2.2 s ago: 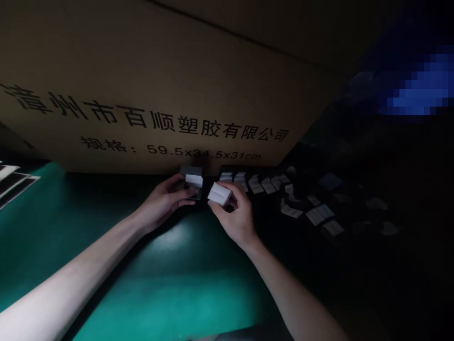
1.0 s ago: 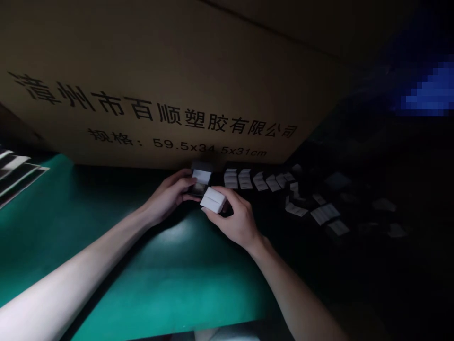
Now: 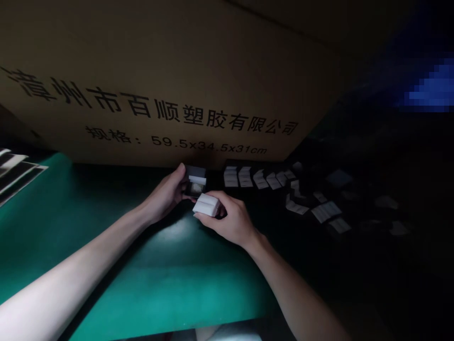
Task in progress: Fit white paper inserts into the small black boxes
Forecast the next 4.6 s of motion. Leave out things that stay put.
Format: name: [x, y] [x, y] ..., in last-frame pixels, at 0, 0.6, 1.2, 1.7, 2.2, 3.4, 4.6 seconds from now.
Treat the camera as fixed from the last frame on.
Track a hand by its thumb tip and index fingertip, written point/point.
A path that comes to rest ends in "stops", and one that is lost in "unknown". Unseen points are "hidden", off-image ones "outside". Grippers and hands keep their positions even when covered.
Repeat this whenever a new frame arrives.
white slotted insert: [206, 205] [217, 195] [217, 188] [209, 195] [210, 193] [207, 195] [205, 197]
left hand: [185, 163]/[201, 174] [184, 166]/[201, 177] [187, 165]/[199, 175] [191, 167]/[200, 175] [199, 175]/[194, 176] [194, 177]/[191, 178] [193, 177]/[194, 174]
right hand: [196, 217]/[202, 200] [211, 202]/[212, 188] [206, 195]/[216, 184] [200, 203]/[210, 187] [197, 205]/[208, 191] [195, 207]/[204, 192] [194, 208]/[203, 192]

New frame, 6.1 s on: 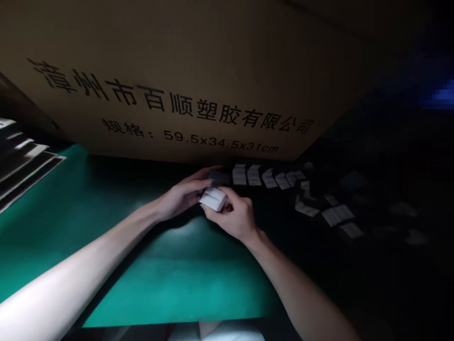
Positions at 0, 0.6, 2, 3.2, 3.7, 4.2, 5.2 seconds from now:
small black hinged box: [218, 180] [216, 181] [213, 186] [211, 186] [209, 186] [209, 184] [210, 180]
white slotted insert: [214, 199] [212, 199] [208, 195] [207, 194] [206, 194] [205, 192] [207, 189]
left hand: [212, 182]/[221, 168] [217, 191]/[222, 170] [221, 203]/[222, 177] [219, 201]/[219, 175] [217, 201]/[214, 178] [216, 199]/[214, 177] [215, 193]/[217, 170]

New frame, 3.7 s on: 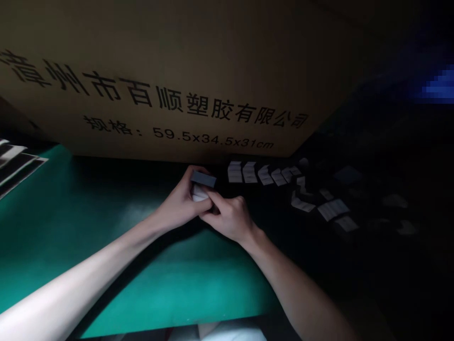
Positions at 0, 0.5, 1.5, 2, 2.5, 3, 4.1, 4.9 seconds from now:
small black hinged box: [203, 186] [203, 183] [204, 180] [206, 175] [212, 179] [215, 183] stops
white slotted insert: [200, 193] [199, 192] [201, 188] [207, 184] [215, 186] [220, 189] stops
left hand: [212, 201]/[208, 177] [210, 198]/[208, 176] [209, 193]/[211, 169] [199, 179]/[204, 160] [213, 187]/[209, 165] [214, 191]/[213, 167] stops
right hand: [202, 207]/[199, 192] [205, 205]/[198, 192] [203, 201]/[200, 186] [214, 190]/[208, 172] [212, 187]/[214, 178] [216, 189]/[213, 185] stops

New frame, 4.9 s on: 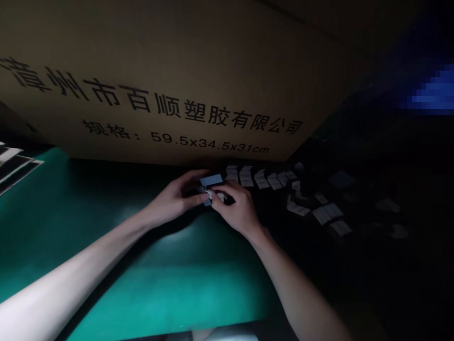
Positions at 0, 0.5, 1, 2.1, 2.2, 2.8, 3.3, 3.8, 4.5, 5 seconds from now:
small black hinged box: [211, 188] [211, 186] [205, 178] [204, 179] [204, 179] [204, 180] [206, 180] [205, 179] [205, 180] [205, 183]
white slotted insert: [215, 195] [214, 193] [209, 188] [203, 188] [205, 188] [206, 189] [208, 190] [206, 188] [204, 188] [202, 190]
left hand: [212, 194]/[211, 172] [212, 194]/[211, 172] [206, 183]/[206, 166] [199, 189]/[203, 161] [202, 190]/[203, 162] [205, 191]/[204, 158] [207, 194]/[203, 158] [205, 193]/[210, 170] [205, 196]/[204, 167] [205, 198]/[208, 168]

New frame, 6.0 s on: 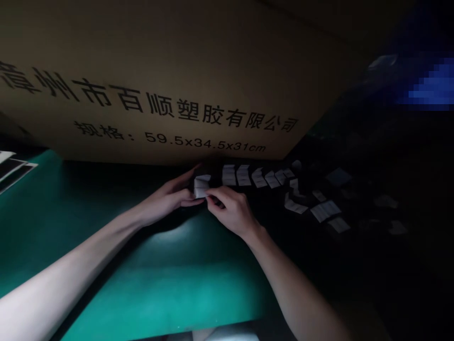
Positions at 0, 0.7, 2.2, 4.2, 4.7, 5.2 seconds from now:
white slotted insert: [201, 190] [198, 191] [197, 188] [192, 189] [194, 191] [192, 187]
left hand: [198, 194]/[202, 165] [200, 198]/[202, 171] [200, 179]/[202, 174] [202, 186]/[199, 178] [204, 194]/[204, 179] [201, 196]/[189, 165]
right hand: [209, 198]/[202, 196] [208, 199]/[200, 197] [205, 192]/[209, 198] [192, 219]/[202, 244] unknown

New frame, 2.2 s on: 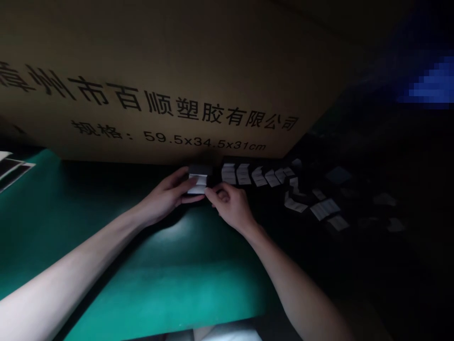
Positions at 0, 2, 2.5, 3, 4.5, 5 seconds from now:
left hand: [200, 179]/[202, 173] [202, 186]/[199, 177] [204, 193]/[204, 179] [201, 195]/[189, 164] [201, 186]/[186, 159] [201, 185]/[186, 161]
right hand: [205, 191]/[209, 197] [192, 220]/[203, 244] unknown

